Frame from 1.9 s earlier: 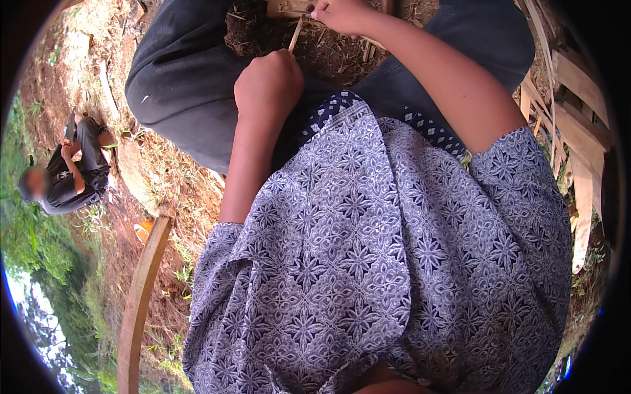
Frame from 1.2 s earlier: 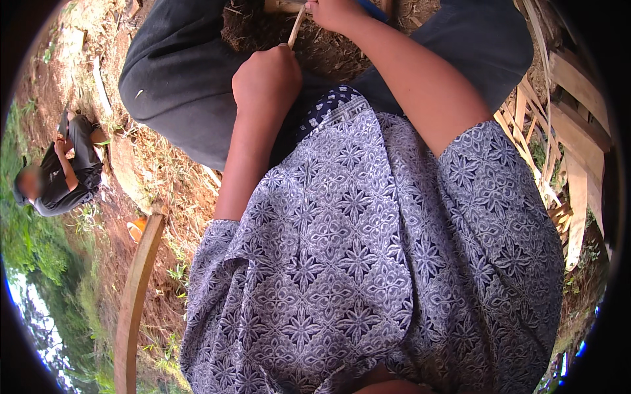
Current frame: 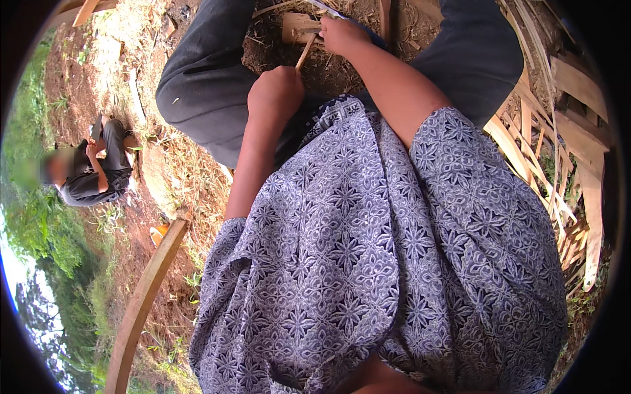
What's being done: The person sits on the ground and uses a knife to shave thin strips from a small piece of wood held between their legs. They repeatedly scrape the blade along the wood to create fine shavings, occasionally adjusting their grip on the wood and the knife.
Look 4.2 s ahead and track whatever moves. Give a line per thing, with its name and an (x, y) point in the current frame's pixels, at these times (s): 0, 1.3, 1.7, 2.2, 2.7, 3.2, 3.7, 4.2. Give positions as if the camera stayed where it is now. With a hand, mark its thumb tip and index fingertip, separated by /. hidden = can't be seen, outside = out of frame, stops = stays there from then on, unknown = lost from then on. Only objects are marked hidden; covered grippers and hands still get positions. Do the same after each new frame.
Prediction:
thin wooden stick: (304, 55) (290, 48) (307, 47) (303, 45) (309, 41) (305, 52) (316, 57) (319, 57)
wooden-handled carving knife: (340, 39) (330, 52) (334, 55) (338, 57) (356, 54) (344, 63) (360, 67) (367, 65)
left hand: (298, 73)/(295, 83) (277, 58)/(271, 59) (295, 62)/(287, 65) (293, 56)/(282, 61) (300, 59)/(291, 62) (298, 70)/(289, 69) (326, 78)/(317, 76) (330, 82)/(325, 79)
right hand: (320, 33)/(328, 32) (309, 46)/(314, 44) (313, 48)/(320, 46) (314, 47)/(321, 46) (335, 44)/(341, 44) (321, 54)/(328, 54) (336, 58)/(344, 61) (343, 59)/(350, 58)

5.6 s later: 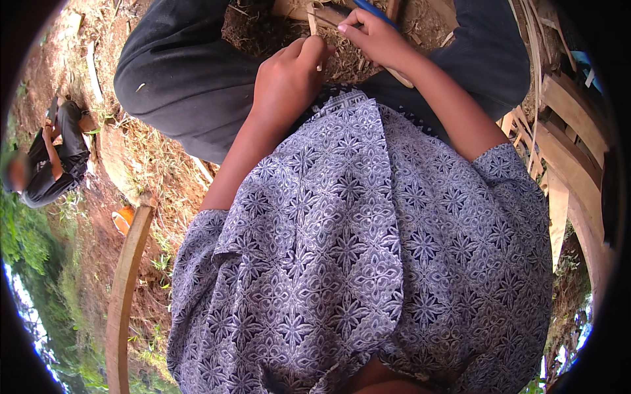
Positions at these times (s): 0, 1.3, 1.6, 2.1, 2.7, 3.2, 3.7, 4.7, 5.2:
thin wooden stick: (314, 32) (313, 27) (320, 31) (319, 30) (322, 30) (317, 27) (312, 24) (309, 25) (277, 22)
wooden-handled carving knife: (361, 43) (360, 42) (362, 37) (367, 35) (365, 32) (368, 40) (359, 27) (365, 29) (354, 39)
left hand: (328, 54)/(317, 54) (326, 50)/(316, 49) (334, 55)/(322, 56) (333, 58)/(325, 56) (332, 64)/(331, 55) (336, 48)/(321, 51) (330, 44)/(316, 47) (314, 35)/(303, 40) (281, 30)/(260, 29)
right hand: (341, 28)/(345, 28) (338, 28)/(343, 30) (343, 19)/(348, 18) (347, 23)/(350, 25) (345, 17)/(350, 17) (345, 26)/(351, 30) (340, 16)/(347, 19) (349, 18)/(350, 19) (329, 20)/(329, 22)

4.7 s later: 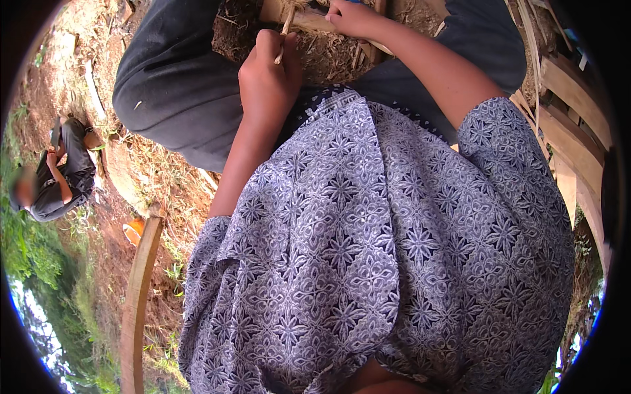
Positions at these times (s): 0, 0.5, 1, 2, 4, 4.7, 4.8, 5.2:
thin wooden stick: (286, 29) (252, 29) (277, 19) (283, 20) (287, 23) (286, 15) (284, 14) (286, 20)
wooden-handled carving knife: (349, 27) (335, 37) (330, 40) (333, 44) (326, 45) (340, 46) (338, 44) (343, 50)
left hand: (292, 37)/(282, 43) (257, 37)/(237, 38) (267, 41)/(264, 38) (271, 38)/(272, 34) (279, 37)/(276, 39) (278, 42)/(280, 40) (277, 42)/(278, 40) (282, 48)/(282, 47)
right hand: (331, 17)/(333, 18) (308, 21)/(310, 23) (303, 29)/(308, 28) (310, 27)/(313, 23) (302, 29)/(307, 26) (317, 33)/(323, 32) (316, 33)/(322, 33) (318, 39)/(326, 41)

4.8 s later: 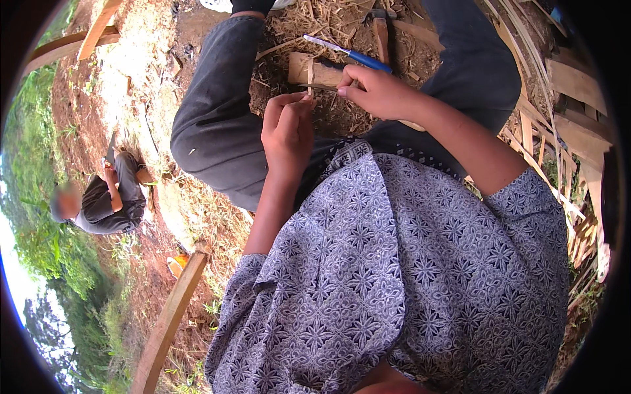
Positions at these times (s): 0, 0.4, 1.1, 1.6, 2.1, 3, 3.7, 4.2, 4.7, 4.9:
thin wooden stick: (311, 79) (313, 84) (322, 85) (329, 82) (324, 82) (327, 85) (323, 87) (322, 79) (326, 84) (325, 84)
wooden-handled carving knife: (361, 99) (366, 105) (382, 91) (374, 90) (382, 92) (391, 92) (377, 93) (392, 85) (381, 97) (378, 95)
left hand: (308, 103)/(308, 103) (313, 109)/(312, 108) (328, 116)/(331, 110) (341, 114)/(343, 107) (339, 117)/(340, 111) (347, 129)/(350, 118) (335, 124)/(338, 116) (332, 120)/(336, 109) (338, 125)/(342, 117) (334, 123)/(338, 115)
right hand: (341, 92)/(347, 91) (343, 97)/(351, 97) (361, 77)/(367, 79) (352, 77)/(357, 74) (363, 87)/(370, 89) (370, 82)/(376, 83) (354, 86)/(362, 84) (372, 74)/(377, 76) (356, 90)/(370, 90) (355, 87)/(367, 84)

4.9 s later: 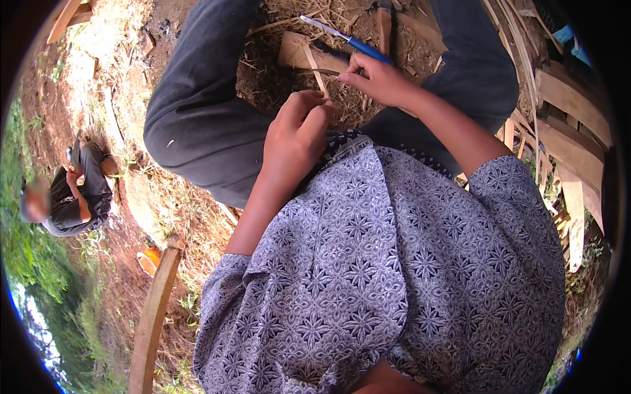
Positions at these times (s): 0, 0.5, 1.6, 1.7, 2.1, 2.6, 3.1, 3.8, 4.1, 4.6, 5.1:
thin wooden stick: (317, 73) (318, 69) (309, 72) (307, 73) (308, 69) (300, 69) (289, 61) (304, 60) (304, 65) (318, 65) (296, 65)
wooden-handled carving knife: (362, 87) (370, 77) (352, 90) (346, 85) (364, 73) (339, 80) (355, 78) (352, 72) (344, 82) (351, 76) (326, 79)
left hand: (323, 113)/(329, 106) (319, 107)/(326, 101) (310, 99)/(307, 103) (308, 98)/(305, 102) (308, 97)/(306, 98) (292, 94)/(291, 93) (270, 81)/(263, 85) (287, 82)/(287, 80) (288, 85)/(289, 82) (306, 86)/(308, 85) (284, 81)/(282, 82)
right hand: (340, 77)/(351, 75) (346, 62)/(355, 67) (325, 82)/(341, 82) (321, 80)/(339, 78) (342, 66)/(355, 68) (310, 72)/(327, 71) (330, 63)/(340, 65) (334, 60)/(347, 63) (319, 69)/(331, 70) (327, 63)/(341, 67) (299, 70)/(314, 70)

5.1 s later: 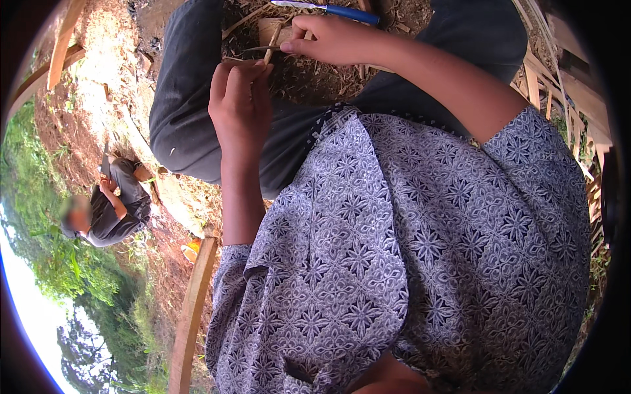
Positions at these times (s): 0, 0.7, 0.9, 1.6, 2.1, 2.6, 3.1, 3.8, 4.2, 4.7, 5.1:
thin wooden stick: (271, 47) (240, 59) (244, 63) (269, 44) (259, 55) (251, 61) (262, 62) (271, 64) (238, 69) (253, 62) (264, 59)
wooden-handled carving knife: (315, 51) (295, 53) (289, 65) (354, 48) (304, 56) (297, 53) (298, 69) (308, 71) (288, 68) (289, 67) (299, 70)
left hand: (265, 66)/(261, 68) (227, 77)/(219, 81) (241, 73)/(232, 77) (254, 68)/(247, 70) (245, 77)/(240, 78) (235, 87)/(230, 88) (252, 85)/(246, 87) (263, 91)/(256, 92) (222, 92)/(215, 93) (236, 82)/(231, 78) (251, 80)/(246, 78)
right hand: (283, 49)/(302, 44) (263, 49)/(284, 48) (251, 60)/(270, 55) (324, 38)/(337, 39) (273, 51)/(288, 47) (269, 49)/(282, 50) (271, 65)/(285, 60) (281, 66)/(296, 63) (266, 64)/(279, 59) (260, 64)/(272, 60) (272, 62)/(284, 61)

